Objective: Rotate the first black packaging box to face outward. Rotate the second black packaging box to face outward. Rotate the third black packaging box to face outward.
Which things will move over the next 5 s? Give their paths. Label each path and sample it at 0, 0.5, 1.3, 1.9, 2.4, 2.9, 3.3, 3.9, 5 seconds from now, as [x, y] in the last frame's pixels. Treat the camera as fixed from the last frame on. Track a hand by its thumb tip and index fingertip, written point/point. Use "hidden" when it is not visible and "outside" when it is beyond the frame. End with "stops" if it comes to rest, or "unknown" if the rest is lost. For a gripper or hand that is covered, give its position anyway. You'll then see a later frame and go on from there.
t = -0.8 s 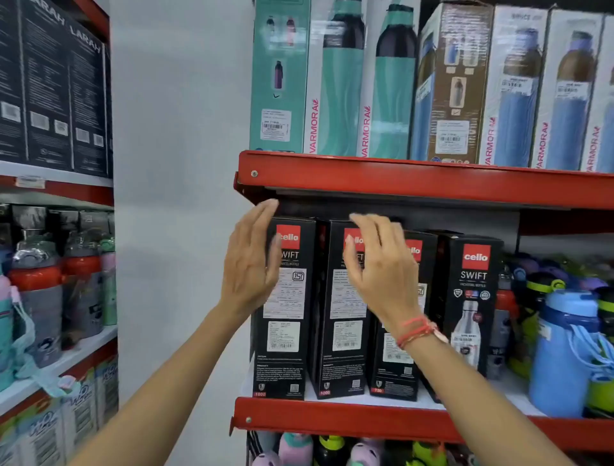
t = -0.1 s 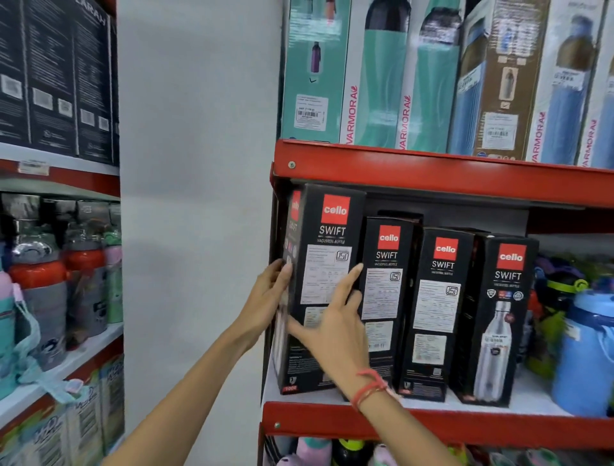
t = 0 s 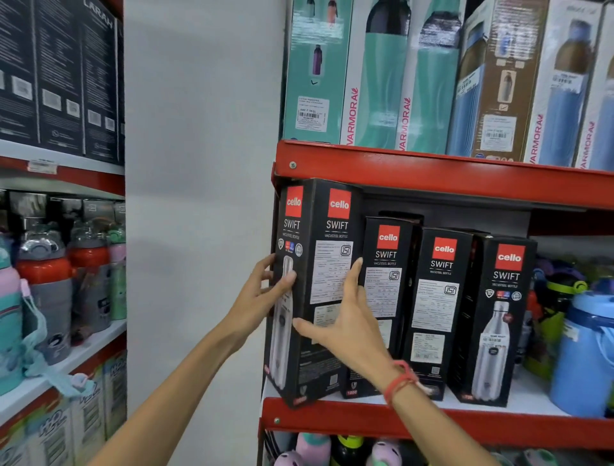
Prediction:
black Cello Swift bottle box: [312, 291] [303, 293] [304, 302] stops
black Cello Swift bottle box: [383, 303] [383, 303] [380, 307] [381, 301] [369, 302] stops
black Cello Swift bottle box: [436, 313] [436, 313] [436, 313] [436, 313] [436, 313] [441, 312] [472, 309] [442, 302] [437, 311]
left hand: [296, 273]/[284, 253] [309, 301]/[282, 260] [316, 301]/[282, 263] [392, 320]/[352, 264] [367, 314]/[340, 270] [378, 314]/[363, 272] [477, 347]/[420, 281] [446, 332]/[410, 273] [284, 318]/[273, 296]
right hand: [292, 318]/[361, 254] [311, 304]/[333, 249] [345, 310]/[407, 273] [393, 320]/[411, 254] [379, 309]/[397, 258] [407, 317]/[464, 272] [478, 315]/[524, 247] [448, 309]/[466, 255] [321, 328]/[334, 301]

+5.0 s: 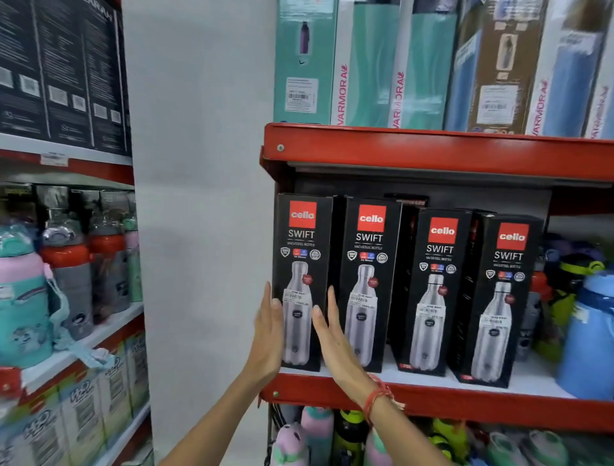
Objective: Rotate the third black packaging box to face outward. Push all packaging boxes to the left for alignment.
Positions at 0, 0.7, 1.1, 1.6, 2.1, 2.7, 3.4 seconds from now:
black Cello Swift bottle box: [366, 284] [366, 284] [368, 286] [368, 287] [378, 290] stops
left hand: [276, 298]/[269, 277] [279, 324]/[277, 297] [371, 319]/[352, 296] [353, 318]/[350, 315] [359, 334]/[376, 339] [441, 319]/[410, 311] [462, 346]/[425, 326]
right hand: [312, 307]/[328, 282] [317, 323]/[335, 293] [393, 311]/[390, 295] [397, 316]/[396, 303] [408, 332]/[404, 315] [460, 327]/[461, 316] [485, 351]/[472, 327]

